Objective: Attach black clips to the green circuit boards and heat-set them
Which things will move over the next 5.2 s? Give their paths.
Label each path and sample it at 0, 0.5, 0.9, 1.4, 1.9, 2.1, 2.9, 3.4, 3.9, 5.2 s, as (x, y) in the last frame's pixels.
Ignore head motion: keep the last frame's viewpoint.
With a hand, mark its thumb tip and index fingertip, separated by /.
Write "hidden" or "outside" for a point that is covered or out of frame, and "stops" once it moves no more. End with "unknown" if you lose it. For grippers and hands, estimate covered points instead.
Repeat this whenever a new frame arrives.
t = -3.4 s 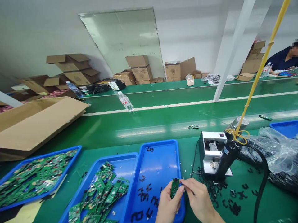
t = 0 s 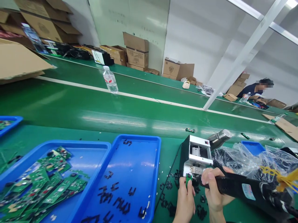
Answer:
black electric screwdriver: (240, 188) (229, 181) (226, 176) (222, 171) (236, 183) (227, 180) (220, 170) (217, 167) (212, 167) (212, 167)
green circuit board: (189, 180) (189, 180) (189, 179) (189, 178) (189, 178) (189, 178) (187, 179) (163, 190) (155, 183) (168, 191)
small black clip: hidden hidden hidden hidden hidden hidden hidden hidden (179, 217) (174, 195)
left hand: (191, 179)/(191, 186) (191, 179)/(190, 186) (191, 179)/(191, 185) (190, 179)/(190, 185) (190, 178)/(191, 185) (190, 178)/(191, 184) (194, 179)/(190, 179) (165, 193)/(162, 192) (151, 187)/(153, 186) (175, 191)/(169, 189)
right hand: (211, 172)/(222, 168) (204, 169)/(212, 167) unknown

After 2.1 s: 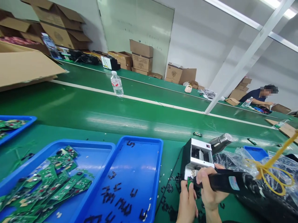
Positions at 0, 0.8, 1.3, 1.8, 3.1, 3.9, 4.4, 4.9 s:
black electric screwdriver: (228, 182) (222, 174) (219, 170) (214, 170) stops
green circuit board: (190, 182) (189, 182) (165, 192) (158, 185) (170, 194) (172, 199) (173, 201) (173, 209)
small black clip: hidden hidden hidden (180, 222) (176, 198) (179, 191) hidden hidden
left hand: (192, 182)/(193, 189) (196, 183)/(192, 183) (167, 195)/(163, 195) (154, 188)/(155, 187) (177, 194)/(171, 193) (178, 201)/(172, 198) (177, 204)/(175, 198) (167, 214)/(173, 212)

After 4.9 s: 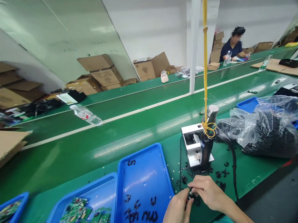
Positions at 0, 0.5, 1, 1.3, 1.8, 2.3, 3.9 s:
black electric screwdriver: (206, 149) (206, 149) (206, 149) (207, 147) (214, 171) (215, 173) (213, 152)
green circuit board: (191, 194) (189, 201) (197, 197) (193, 187) (198, 191) (198, 193) (197, 171)
left hand: (188, 200)/(193, 195) (187, 192)/(198, 194) (199, 190)/(200, 190) (196, 179)/(195, 182) (195, 192)/(202, 189) (197, 193)/(202, 189) (198, 165)/(201, 168)
right hand: (194, 187)/(185, 189) (195, 193)/(191, 200) (204, 179)/(200, 183) (204, 156)/(204, 147) (202, 184)/(202, 165) (204, 188)/(204, 166) (198, 150)/(203, 152)

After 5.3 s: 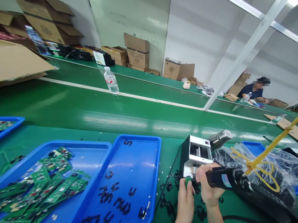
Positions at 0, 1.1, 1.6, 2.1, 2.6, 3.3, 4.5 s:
black electric screwdriver: (223, 178) (237, 183) (223, 176) (216, 174) (217, 164) (208, 164) (208, 164)
green circuit board: (188, 181) (188, 181) (188, 182) (187, 183) (169, 156) (176, 131) (176, 131)
left hand: (190, 180)/(191, 188) (193, 179)/(190, 183) (193, 180)/(190, 184) (193, 180)/(189, 185) (170, 150)/(173, 149) (122, 167)/(121, 160) (126, 193)/(127, 192)
right hand: (199, 167)/(202, 177) (209, 171)/(220, 166) (200, 166)/(206, 165) (199, 166)/(205, 162) (204, 171)/(205, 168) (175, 194)/(162, 188) (187, 203)/(184, 199)

